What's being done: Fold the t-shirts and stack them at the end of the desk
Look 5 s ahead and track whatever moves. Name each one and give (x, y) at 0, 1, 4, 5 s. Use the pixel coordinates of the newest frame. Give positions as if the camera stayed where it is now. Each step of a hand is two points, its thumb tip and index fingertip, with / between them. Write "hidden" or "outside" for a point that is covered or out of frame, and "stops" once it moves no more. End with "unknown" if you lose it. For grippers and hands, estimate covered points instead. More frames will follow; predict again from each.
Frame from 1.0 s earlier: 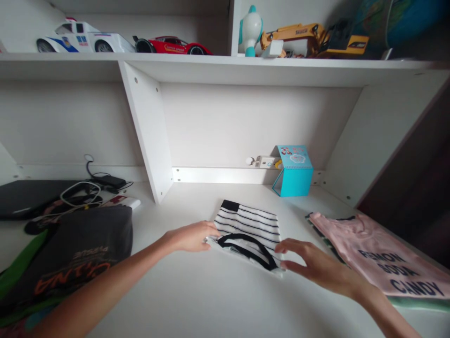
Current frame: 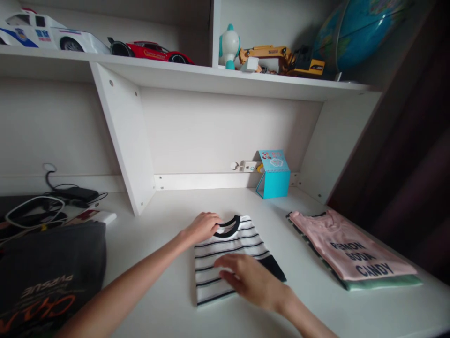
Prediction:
black and white striped t-shirt: (232, 252) (234, 257) (346, 248) (346, 248)
dark gray printed t-shirt: (49, 280) (49, 280) (35, 278) (263, 276)
left hand: (217, 228)/(223, 229) (201, 221)/(199, 223) (94, 211)/(102, 213) (180, 258)/(167, 259)
right hand: (228, 274)/(219, 271) (251, 221)/(252, 221) (301, 225)/(292, 213) unknown

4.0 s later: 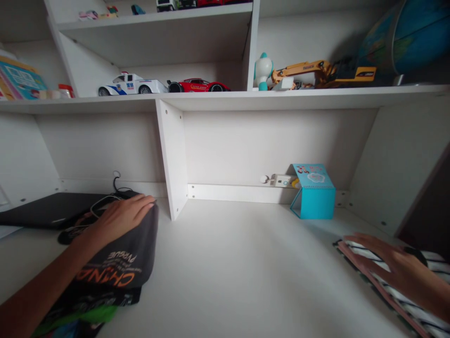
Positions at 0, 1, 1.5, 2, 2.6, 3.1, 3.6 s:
dark gray printed t-shirt: (116, 253) (309, 304) (268, 183) (265, 269) (259, 271) (256, 269) (256, 269)
left hand: (152, 209)/(156, 211) (216, 263)/(204, 262) (214, 183)/(219, 181) (239, 281)/(245, 280) (186, 219)/(194, 213) (227, 229)/(217, 217) unknown

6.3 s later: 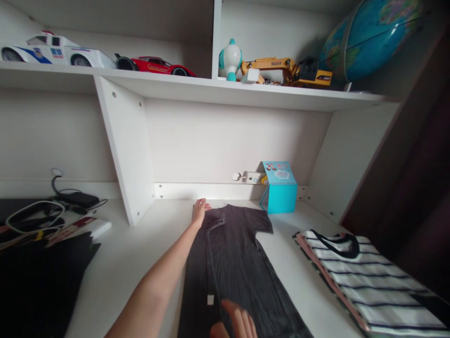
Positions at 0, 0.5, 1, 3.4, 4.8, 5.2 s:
dark gray printed t-shirt: (236, 268) (231, 271) (236, 269) (219, 292) (221, 259) (224, 258)
left hand: (205, 200)/(207, 200) (210, 226)/(210, 218) (206, 221)/(207, 213) (182, 283)/(190, 281) (186, 282)/(200, 264) (187, 276)/(202, 273)

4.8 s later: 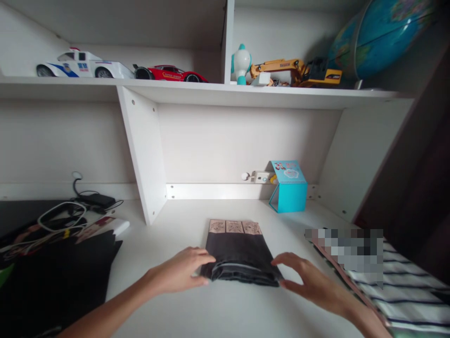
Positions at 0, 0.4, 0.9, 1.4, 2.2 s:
dark gray printed t-shirt: (238, 253) (239, 253) (236, 271) (242, 261) (293, 261)
left hand: (207, 274)/(218, 257) (206, 270)/(220, 267) (213, 230)/(217, 224) (208, 243)/(209, 239) (255, 250)/(252, 230)
right hand: (283, 274)/(271, 259) (276, 293)/(264, 274) (240, 282)/(226, 263) (279, 269)/(274, 259) (311, 249)/(298, 237)

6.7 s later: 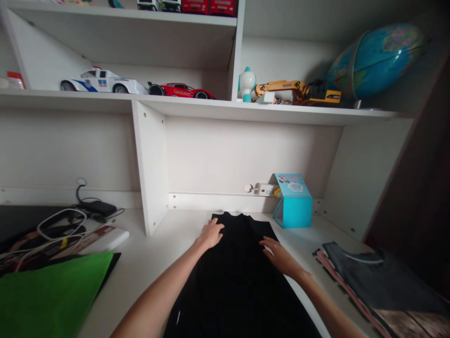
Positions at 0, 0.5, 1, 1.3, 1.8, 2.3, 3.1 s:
black t-shirt with white print: (239, 277) (233, 266) (238, 276) (240, 279) (237, 272) (236, 270) (234, 268)
left hand: (223, 235)/(225, 231) (176, 224)/(174, 219) (213, 233)/(210, 225) (201, 225)/(203, 225) (206, 235)/(205, 238) (199, 217)/(199, 208) (206, 226)/(205, 219)
right hand: (266, 248)/(261, 243) (273, 243)/(272, 236) (269, 244)/(272, 234) (275, 245)/(276, 241) (258, 229)/(260, 225) (258, 222)/(255, 214) (247, 227)/(248, 221)

